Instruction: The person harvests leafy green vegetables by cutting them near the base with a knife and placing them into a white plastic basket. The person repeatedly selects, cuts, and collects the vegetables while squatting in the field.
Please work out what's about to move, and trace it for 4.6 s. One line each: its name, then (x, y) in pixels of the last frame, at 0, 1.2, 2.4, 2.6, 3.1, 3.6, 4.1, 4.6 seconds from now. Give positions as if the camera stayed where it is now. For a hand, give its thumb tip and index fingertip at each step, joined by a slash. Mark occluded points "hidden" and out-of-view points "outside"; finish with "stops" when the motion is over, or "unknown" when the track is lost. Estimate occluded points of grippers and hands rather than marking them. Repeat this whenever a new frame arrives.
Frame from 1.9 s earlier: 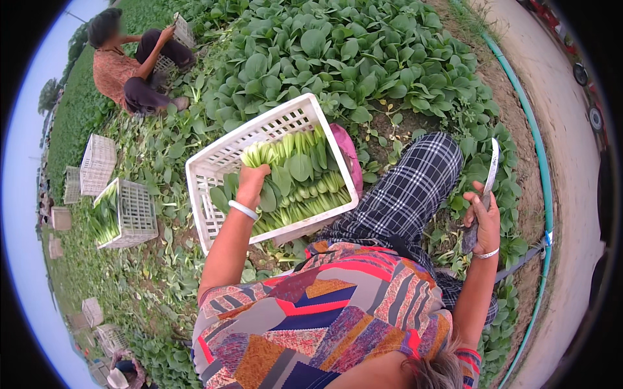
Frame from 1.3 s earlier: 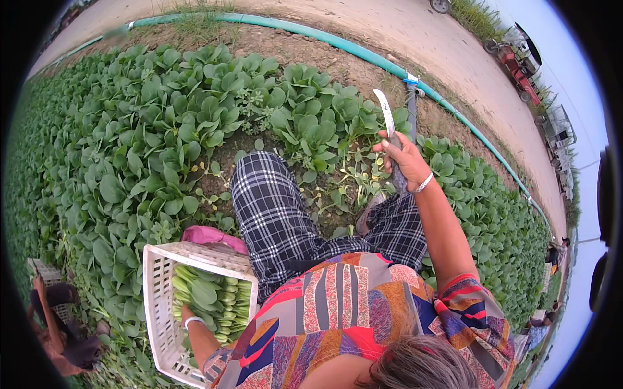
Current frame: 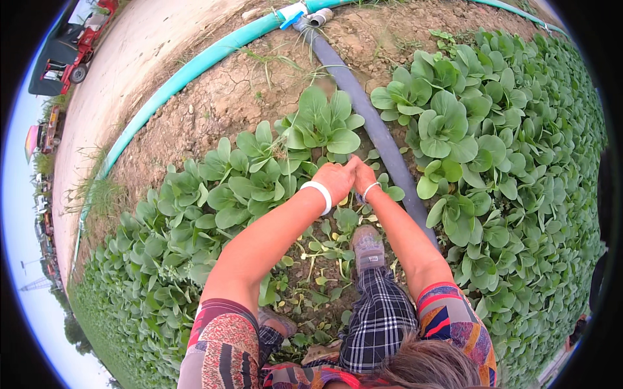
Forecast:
curved harvesting knife: hidden (342, 160) (322, 158) (321, 160) (316, 160) (337, 168) (335, 186) (329, 194)
bunch of bok choy: (323, 124) (301, 145) (291, 166) (292, 166) (290, 164) (296, 201) (312, 217) (301, 170)
left hand: (327, 188)/(332, 180) (296, 183)/(299, 160) (289, 166)/(290, 157) (289, 166)/(291, 157) (290, 167)/(290, 162) (303, 226)/(306, 197) (320, 238)/(312, 206) (296, 179)/(296, 169)
right hand: (336, 169)/(335, 159) (334, 171)/(336, 167) (324, 171)/(325, 161) (322, 170)/(324, 161) (319, 171)/(320, 167) (328, 192)/(333, 175) (329, 210)/(330, 198) (319, 178)/(318, 171)

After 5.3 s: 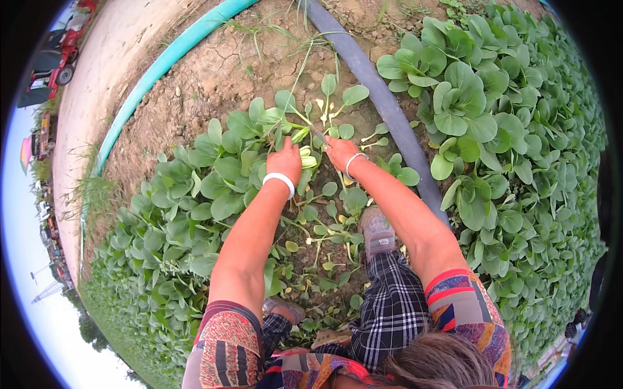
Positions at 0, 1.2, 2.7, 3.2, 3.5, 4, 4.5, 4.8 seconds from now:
curved harvesting knife: (321, 139) (339, 184) (303, 193) (300, 187) (296, 195) (304, 183) (295, 174) (292, 178)
bunch of bok choy: (296, 156) (331, 222) (272, 218) (276, 245) (267, 218) (271, 224) (254, 191) (257, 192)
left hand: (290, 161)/(292, 148) (336, 236)/(328, 207) (272, 221)/(271, 207) (277, 247)/(280, 230) (266, 219)/(266, 210) (270, 226)/(271, 218) (253, 191)/(254, 185) (257, 197)/(257, 193)
right hand: (326, 148)/(328, 143) (337, 206)/(335, 198) (310, 202)/(307, 192) (308, 198)/(305, 186) (302, 203)/(300, 192) (309, 193)/(307, 181) (301, 185)/(299, 173) (297, 184)/(295, 174)

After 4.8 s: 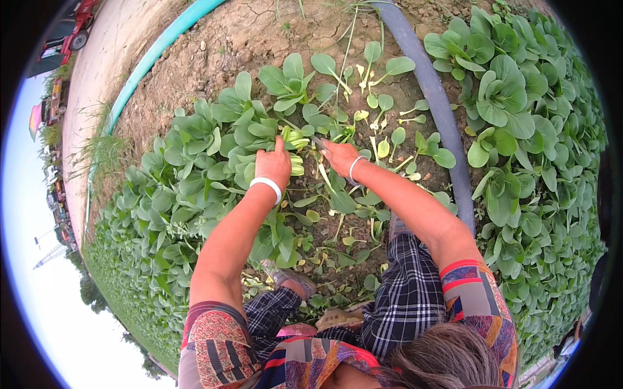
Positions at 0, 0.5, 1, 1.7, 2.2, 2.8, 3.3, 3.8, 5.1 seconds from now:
curved harvesting knife: (319, 144) (322, 147) (319, 150) (311, 172) (249, 320) outside (268, 384) outside (236, 385)
bunch of bok choy: (279, 156) (283, 165) (285, 167) (286, 237) (272, 343) (273, 374) (267, 383) (270, 380) (282, 388)
left hand: (280, 161)/(279, 156) (283, 175)/(283, 167) (285, 177)/(285, 170) (299, 245)/(298, 243) (289, 343)/(286, 344) (294, 377)/(278, 378) (286, 385)/(258, 383) (289, 381)/(265, 380) outside
right hand: (324, 151)/(322, 140) (329, 158)/(326, 148) (322, 158)/(322, 151) (319, 206)/(319, 180) (290, 352)/(274, 320) outside outside/(280, 380) outside/(271, 377) outside/(255, 380)

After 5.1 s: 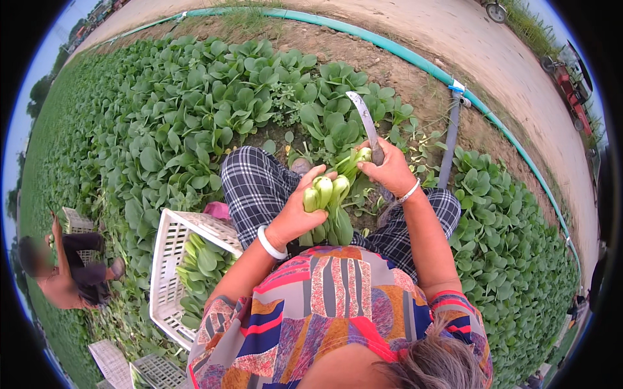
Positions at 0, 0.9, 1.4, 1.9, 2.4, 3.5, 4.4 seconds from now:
curved harvesting knife: (370, 131) (320, 137) (344, 134) (384, 123) (412, 143) (393, 143) (401, 139)
bunch of bok choy: (329, 197) (258, 224) (179, 303) (204, 285) (191, 281) hidden hidden
bunch of bok choy: hidden hidden hidden hidden hidden (382, 120) (377, 133)
left hand: (323, 214)/(333, 177) (256, 234)/(254, 206) (182, 290)/(176, 301) (188, 275)/(200, 287) (164, 244)/(157, 242) (376, 128)/(376, 127) (369, 145)/(376, 139)
right hand: (357, 165)/(357, 152) (309, 158)/(305, 135) (334, 139)/(332, 132) (373, 128)/(376, 125) (410, 143)/(408, 145) (391, 145)/(395, 141) (394, 141)/(394, 142)

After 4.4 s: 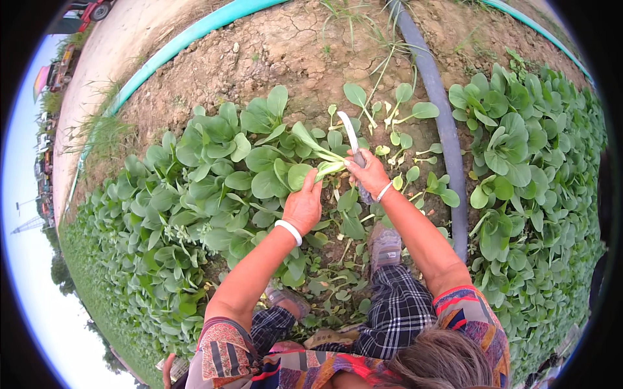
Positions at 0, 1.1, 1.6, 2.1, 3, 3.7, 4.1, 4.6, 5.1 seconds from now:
curved harvesting knife: (354, 146) (321, 140) (299, 142) (298, 146) (309, 152) (313, 149) (325, 171) (332, 177) (344, 172)
bunch of bok choy: (313, 170) (289, 156) (276, 159) (277, 159) (263, 161) (288, 194) (299, 204) (306, 201) (276, 180)
left hand: (315, 201)/(318, 182) (282, 156)/(284, 151) (270, 158)/(269, 156) (273, 160)/(273, 159) (273, 179)/(272, 168) (306, 221)/(305, 201) (309, 209)/(311, 192) (307, 204)/(309, 196) (275, 184)/(278, 177)
right hand: (345, 163)/(348, 155) (324, 150)/(324, 142) (305, 155)/(304, 145) (299, 153)/(299, 146) (305, 164)/(309, 158) (304, 161)/(307, 159) (323, 189)/(329, 186) (324, 190)/(333, 188) (337, 178)/(345, 158)

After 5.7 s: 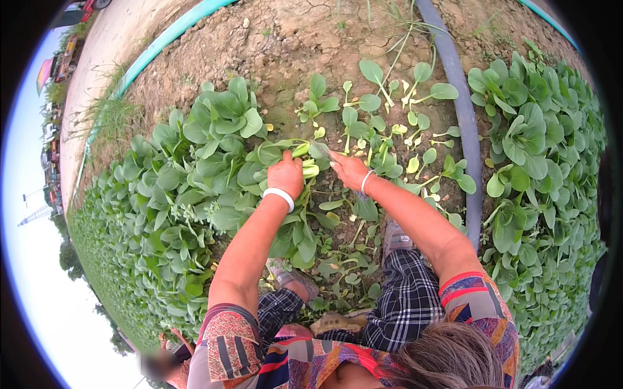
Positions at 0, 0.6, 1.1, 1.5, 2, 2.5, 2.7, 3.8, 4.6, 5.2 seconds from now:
curved harvesting knife: (328, 156) (327, 156) (327, 157) (329, 158) (332, 165) (341, 158) (348, 157) (321, 186) (327, 190) (321, 190)
bunch of bok choy: (292, 165) (295, 169) (299, 173) (299, 177) (300, 181) (320, 215) (321, 219) (316, 232) (296, 228) (299, 228)
left hand: (293, 175)/(294, 167) (295, 179)/(296, 169) (300, 184)/(300, 172) (300, 188)/(301, 176) (302, 194)/(304, 175) (329, 232)/(335, 206) (334, 242)/(336, 210) (330, 239)/(325, 221) (304, 232)/(300, 216) (305, 231)/(302, 215)
right hand: (331, 164)/(329, 155) (329, 163)/(326, 158) (332, 164)/(329, 157) (337, 169)/(334, 159) (340, 177)/(338, 166) (338, 179)/(338, 174) (343, 181)/(344, 172) (330, 197)/(331, 192) (339, 202)/(337, 190) (331, 199)/(327, 185)

